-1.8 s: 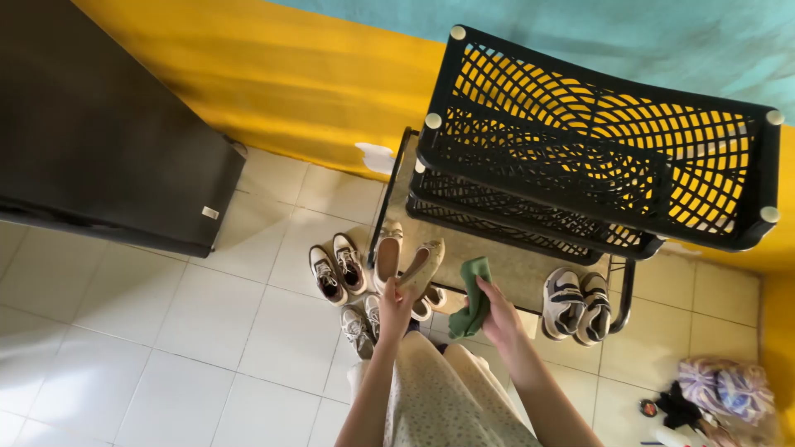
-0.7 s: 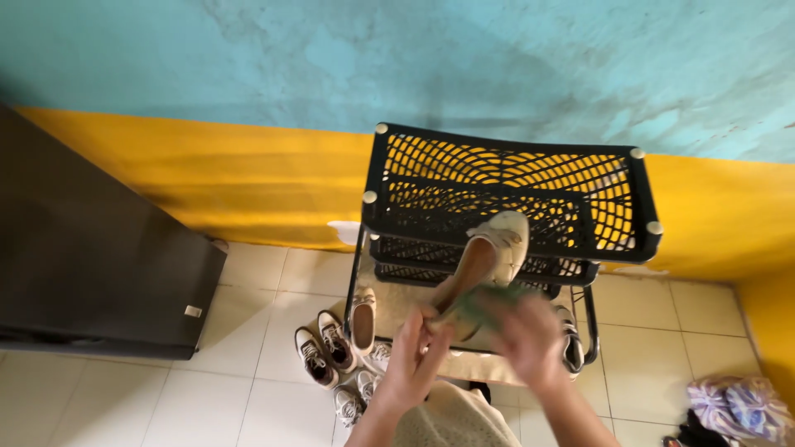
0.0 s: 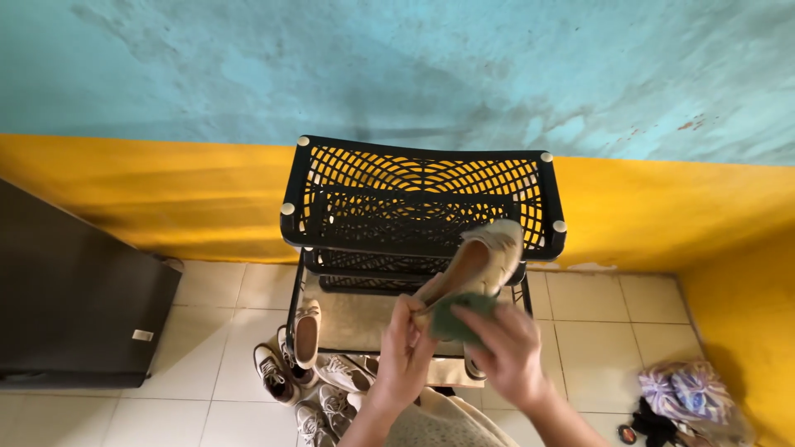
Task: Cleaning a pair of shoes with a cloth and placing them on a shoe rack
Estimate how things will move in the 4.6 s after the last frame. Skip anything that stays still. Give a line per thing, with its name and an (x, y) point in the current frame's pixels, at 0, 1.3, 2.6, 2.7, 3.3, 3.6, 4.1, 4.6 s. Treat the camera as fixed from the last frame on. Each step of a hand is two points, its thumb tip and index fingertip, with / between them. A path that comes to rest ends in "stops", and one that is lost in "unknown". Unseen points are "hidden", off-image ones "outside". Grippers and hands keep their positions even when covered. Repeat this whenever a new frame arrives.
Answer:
beige quilted flat shoe: (475, 269) (483, 299) (485, 301) (485, 305) (453, 291) (452, 286) (451, 300) (451, 291)
green cloth: (461, 318) (549, 267) (542, 258) (541, 252) (510, 302) (492, 308) (487, 324) (473, 320)
left hand: (436, 321)/(427, 329) (450, 353)/(439, 352) (451, 356)/(438, 361) (449, 366)/(431, 374) (444, 356)/(418, 373) (428, 350)/(425, 358) (450, 324)/(437, 309) (439, 292)/(464, 280)
right hand: (468, 338)/(461, 307) (544, 267)/(547, 271) (536, 260)/(537, 257) (537, 252)/(534, 251) (496, 326)/(501, 289) (455, 315)/(481, 298) (453, 316)/(484, 316) (470, 316)/(475, 316)

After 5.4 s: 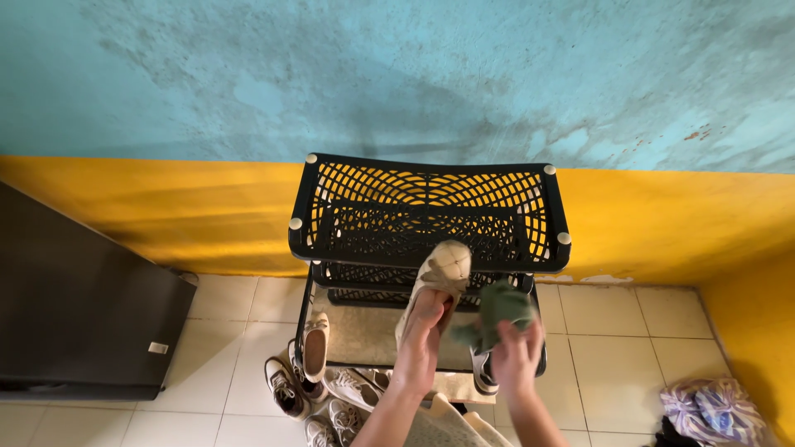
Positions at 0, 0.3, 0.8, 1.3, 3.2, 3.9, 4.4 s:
beige quilted flat shoe: (436, 288) (443, 295) (444, 312) (446, 315) (449, 299) (461, 302) (474, 291)
green cloth: (499, 313) (481, 300) (492, 306) (515, 289) (497, 306) (538, 291) (518, 307)
left hand: (443, 306)/(448, 269) (456, 320)/(466, 301) (464, 343)/(490, 317) (460, 355)/(502, 305) (475, 321)/(470, 305) (480, 334)/(501, 303) (488, 309)/(504, 286)
right hand: (501, 327)/(500, 308) (487, 314)/(472, 295) (495, 317)/(484, 297) (532, 315)/(520, 279) (517, 315)/(508, 291) (541, 284)/(537, 281) (512, 295)/(517, 285)

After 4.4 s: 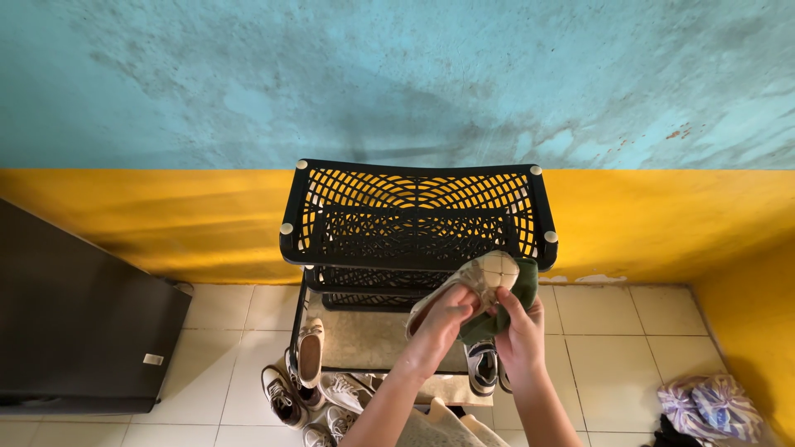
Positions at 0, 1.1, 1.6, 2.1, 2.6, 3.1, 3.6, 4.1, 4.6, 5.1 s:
beige quilted flat shoe: (462, 289) (460, 290) (458, 293) (466, 261) (462, 262) (464, 263) (462, 257) (473, 272) (470, 265) (466, 272)
green cloth: (507, 304) (569, 271) (513, 262) (466, 296) (454, 321) (482, 273) (454, 323) (506, 265) (468, 303) (508, 257)
left hand: (474, 305)/(491, 283) (436, 315)/(435, 300) (442, 315)/(434, 302) (435, 300)/(435, 273) (418, 291)/(433, 272) (425, 288)/(440, 273) (420, 284)/(436, 266) (443, 296)/(448, 274) (428, 300)/(436, 275) (428, 300)/(438, 279)
right hand: (500, 292)/(505, 283) (562, 267)/(570, 265) (512, 290)/(502, 261) (486, 300)/(469, 280) (463, 319)/(451, 306) (491, 290)/(475, 269) (459, 327)/(449, 312) (510, 286)/(500, 259) (483, 304)/(475, 286) (514, 265)/(504, 253)

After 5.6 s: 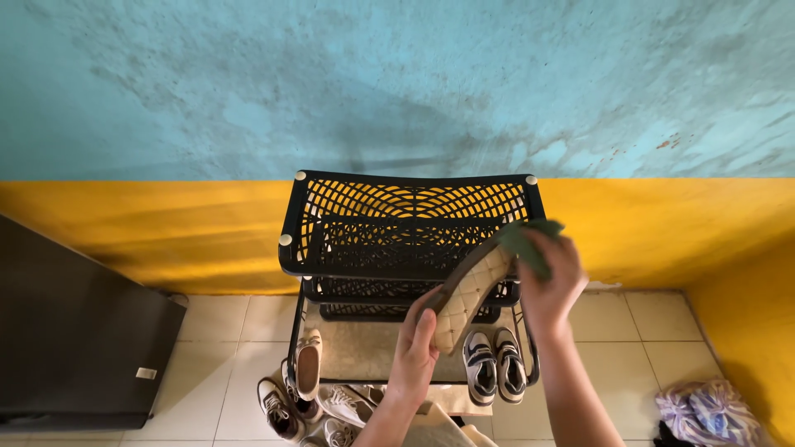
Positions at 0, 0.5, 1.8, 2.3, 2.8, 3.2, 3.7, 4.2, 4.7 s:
beige quilted flat shoe: (470, 288) (463, 284) (474, 277) (471, 266) (443, 257) (447, 262) (438, 258) (449, 253) (453, 256)
green cloth: (528, 243) (490, 288) (499, 279) (455, 340) (488, 327) (508, 309) (493, 306) (478, 321) (472, 323)
left hand: (428, 310)/(441, 291) (419, 307)/(436, 288) (440, 308)/(446, 284) (427, 300)/(438, 278) (404, 289)/(438, 271) (438, 292)/(451, 277) (456, 300)/(453, 293) (443, 279)/(466, 278) (442, 279)/(468, 276)
right hand: (524, 250)/(519, 237) (507, 287)/(499, 268) (506, 298)/(493, 273) (473, 346)/(456, 324) (470, 348)/(479, 321) (488, 320)/(501, 300) (496, 319)/(489, 298) (482, 319)/(477, 306) (478, 322)/(472, 311)

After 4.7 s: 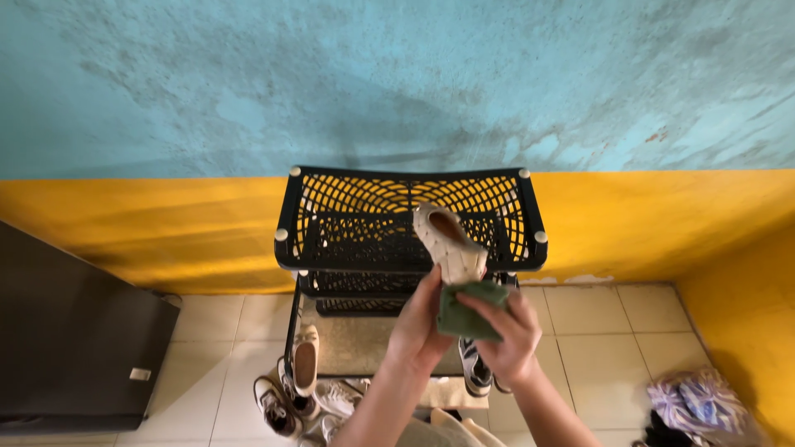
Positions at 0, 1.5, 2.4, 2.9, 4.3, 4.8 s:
beige quilted flat shoe: (450, 246) (476, 261) (451, 242) (467, 253) (444, 254) (447, 253)
green cloth: (470, 310) (507, 303) (507, 285) (481, 281) (485, 339) (463, 335)
left hand: (439, 269)/(465, 266) (452, 282)/(477, 283) (465, 307)/(442, 259) (471, 324)/(448, 276) (430, 297)/(448, 275) (438, 301)/(415, 265)
right hand: (475, 310)/(469, 299) (507, 302)/(507, 288) (512, 288)/(508, 271) (490, 282)/(481, 265) (481, 356)/(473, 307) (457, 337)/(458, 323)

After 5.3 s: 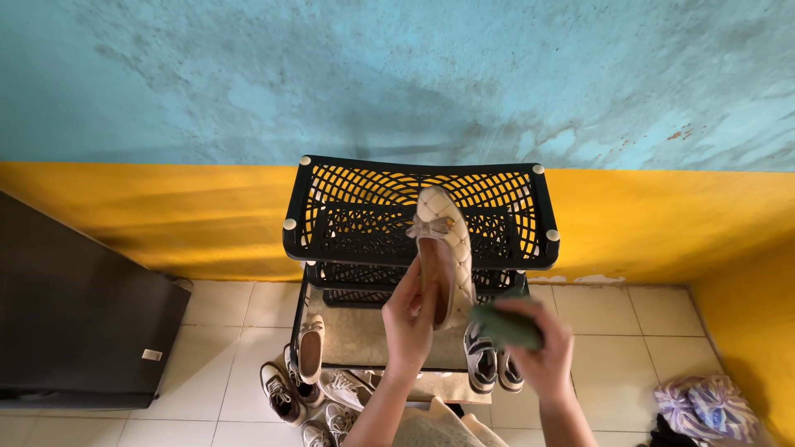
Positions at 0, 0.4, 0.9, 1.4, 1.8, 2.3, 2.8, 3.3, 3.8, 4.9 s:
beige quilted flat shoe: (443, 257) (453, 256) (461, 262) (461, 261) (408, 233) (428, 246) (497, 224) (457, 213) (382, 203) (354, 205)
green cloth: (504, 325) (473, 266) (487, 241) (469, 252) (455, 325) (465, 315) (521, 286) (480, 272) (403, 255) (363, 290)
left hand: (433, 287)/(421, 255) (446, 284)/(437, 254) (442, 290)/(439, 259) (441, 289)/(439, 258) (402, 260)/(391, 235) (423, 278)/(406, 247) (489, 249)/(477, 222) (447, 238)/(438, 215) (371, 238)/(361, 220) (280, 317)/(274, 310)
right hand: (502, 331)/(499, 306) (477, 270)/(469, 252) (493, 248)/(484, 230) (481, 255)/(471, 237) (444, 333)/(441, 313) (441, 317)/(467, 304) (503, 280)/(509, 258) (462, 266)/(464, 250) (383, 249)/(383, 244) (347, 293)/(359, 264)

